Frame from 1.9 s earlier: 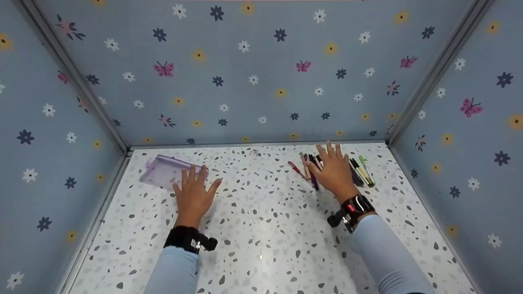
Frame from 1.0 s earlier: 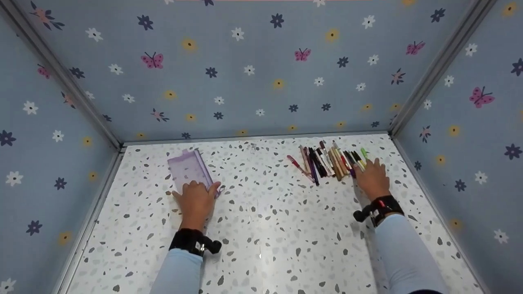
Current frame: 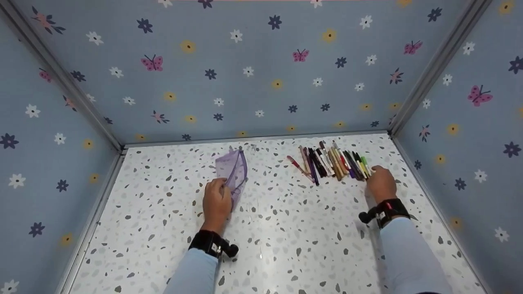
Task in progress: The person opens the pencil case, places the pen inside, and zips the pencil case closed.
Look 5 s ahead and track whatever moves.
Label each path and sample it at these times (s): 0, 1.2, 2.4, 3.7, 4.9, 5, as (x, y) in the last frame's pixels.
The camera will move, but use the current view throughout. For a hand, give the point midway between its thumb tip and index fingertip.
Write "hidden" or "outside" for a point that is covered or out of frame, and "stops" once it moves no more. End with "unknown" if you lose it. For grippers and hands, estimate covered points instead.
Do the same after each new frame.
translucent purple pencil case: (233, 173) (243, 170) stops
light green pen: (368, 166) (331, 150) (247, 160) (235, 168) stops
left hand: (221, 180) (229, 182) stops
right hand: (367, 170) (321, 151) (241, 167) (356, 154) (358, 170) (358, 170)

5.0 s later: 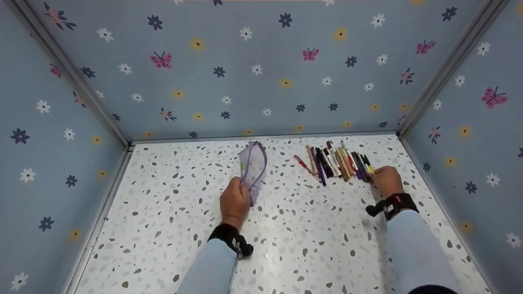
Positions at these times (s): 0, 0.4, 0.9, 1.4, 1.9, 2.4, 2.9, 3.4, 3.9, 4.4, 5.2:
yellow pen with black cap: (370, 168) (370, 168) (349, 156) (290, 157) (259, 165) (251, 167) (251, 168) (252, 168) (251, 168) (251, 168) hidden
right hand: (366, 171) (365, 167) (343, 150) (285, 152) (252, 160) (253, 161) (291, 153) (328, 146) (359, 154) (359, 171) (363, 172)

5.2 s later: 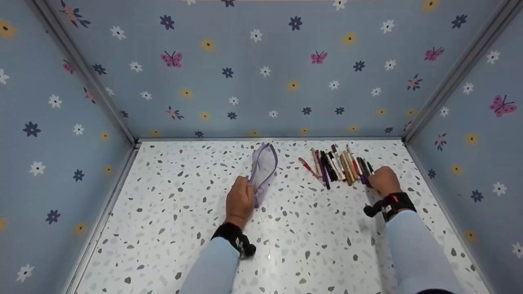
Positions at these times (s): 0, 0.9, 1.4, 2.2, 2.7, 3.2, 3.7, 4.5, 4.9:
white pen with black cap: (371, 167) (367, 168) (341, 161) (289, 158) (270, 165) (262, 165) (259, 172) stops
right hand: (367, 177) (363, 159) (333, 154) (283, 152) (265, 158) (257, 160) (275, 160) (344, 154) (367, 160)

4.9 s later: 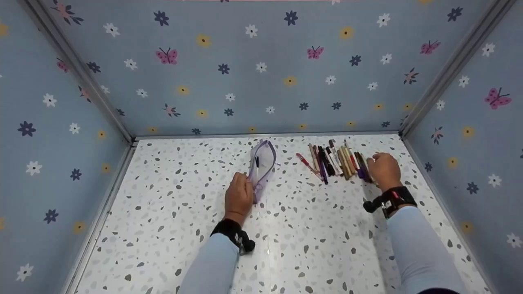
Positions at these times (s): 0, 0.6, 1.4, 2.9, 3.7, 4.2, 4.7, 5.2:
grey-green pen: (364, 163) (364, 163) (367, 162) (266, 161) (262, 166) (262, 165) hidden hidden
right hand: (365, 154) (363, 168) (362, 167) (260, 159) (295, 154) (337, 154) (357, 165) (357, 168)

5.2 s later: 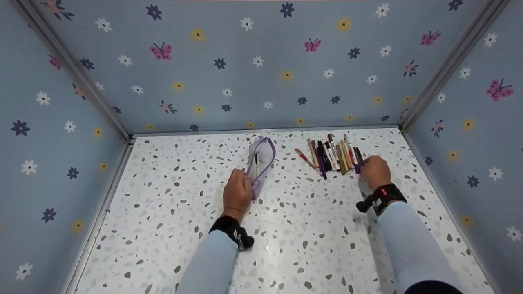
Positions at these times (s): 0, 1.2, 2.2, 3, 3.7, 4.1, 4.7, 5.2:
black pen: (360, 156) (363, 157) (339, 150) (279, 151) (257, 163) stops
right hand: (356, 163) (356, 168) (333, 142) (272, 146) (259, 157) (296, 150) (342, 153) (354, 159)

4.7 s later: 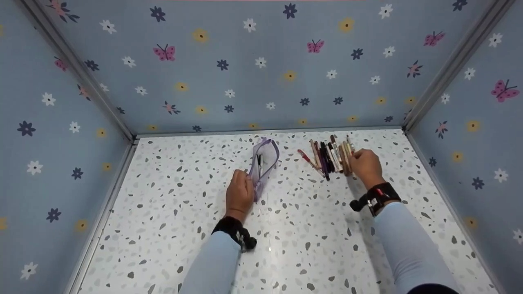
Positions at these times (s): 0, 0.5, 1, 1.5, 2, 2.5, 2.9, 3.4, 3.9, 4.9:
brown pen: (363, 161) (363, 161) (363, 157) (363, 158) (359, 157) (321, 155) (289, 153) (267, 159) (264, 163) (264, 163)
right hand: (345, 154) (357, 160) (356, 161) (357, 165) (349, 151) (314, 145) (282, 147) (261, 154) (273, 154) (351, 154)

